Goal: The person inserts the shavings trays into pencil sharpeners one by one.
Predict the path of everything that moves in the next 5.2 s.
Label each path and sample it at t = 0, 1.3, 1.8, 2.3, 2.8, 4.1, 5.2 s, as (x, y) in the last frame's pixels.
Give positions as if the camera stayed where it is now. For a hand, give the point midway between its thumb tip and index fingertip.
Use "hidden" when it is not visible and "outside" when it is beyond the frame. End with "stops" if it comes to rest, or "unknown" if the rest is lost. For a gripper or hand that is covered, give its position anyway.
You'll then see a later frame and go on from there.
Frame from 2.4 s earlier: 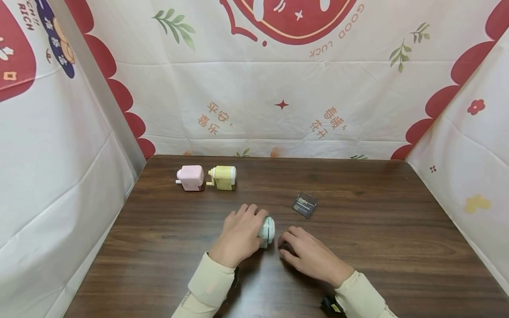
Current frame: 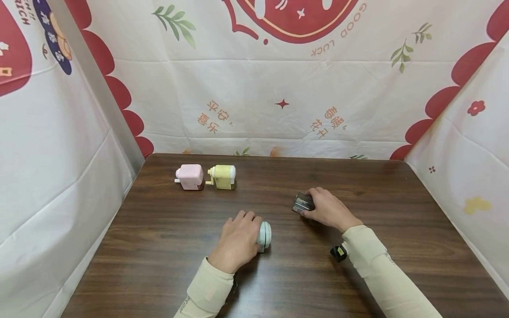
clear gray shavings tray: (302, 204) (280, 237) (276, 242) (276, 242) (274, 242) (271, 242) hidden
right hand: (312, 203) (288, 237) (284, 243) (280, 241) (276, 242) (290, 242) (279, 246)

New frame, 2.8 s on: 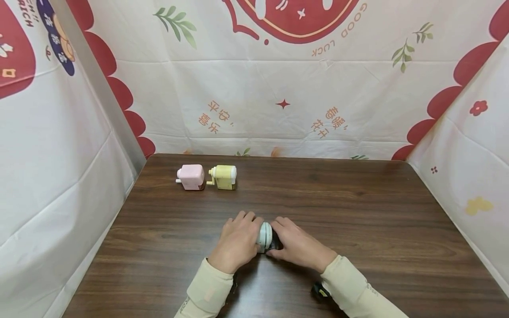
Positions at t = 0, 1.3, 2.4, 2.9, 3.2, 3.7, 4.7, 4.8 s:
mint green pencil sharpener: (263, 237) (263, 237) (263, 237) (263, 237) (262, 236) (262, 236) (261, 210) (260, 201)
left hand: (267, 238) (267, 237) (268, 238) (268, 238) (268, 238) (268, 238) (268, 210) (268, 202)
right hand: (276, 242) (290, 243) (280, 246) (278, 246) (279, 247) (290, 235) (299, 238) (299, 238)

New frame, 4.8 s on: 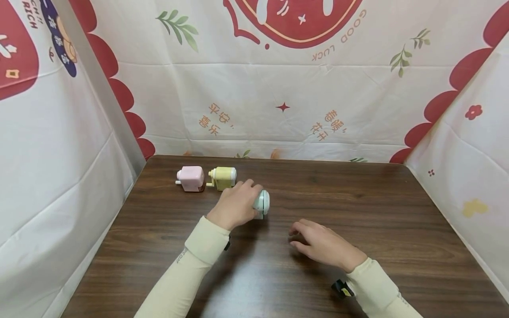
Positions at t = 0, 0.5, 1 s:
mint green pencil sharpener: (260, 203) (266, 183) (266, 182)
left hand: (268, 204) (271, 182) (272, 180)

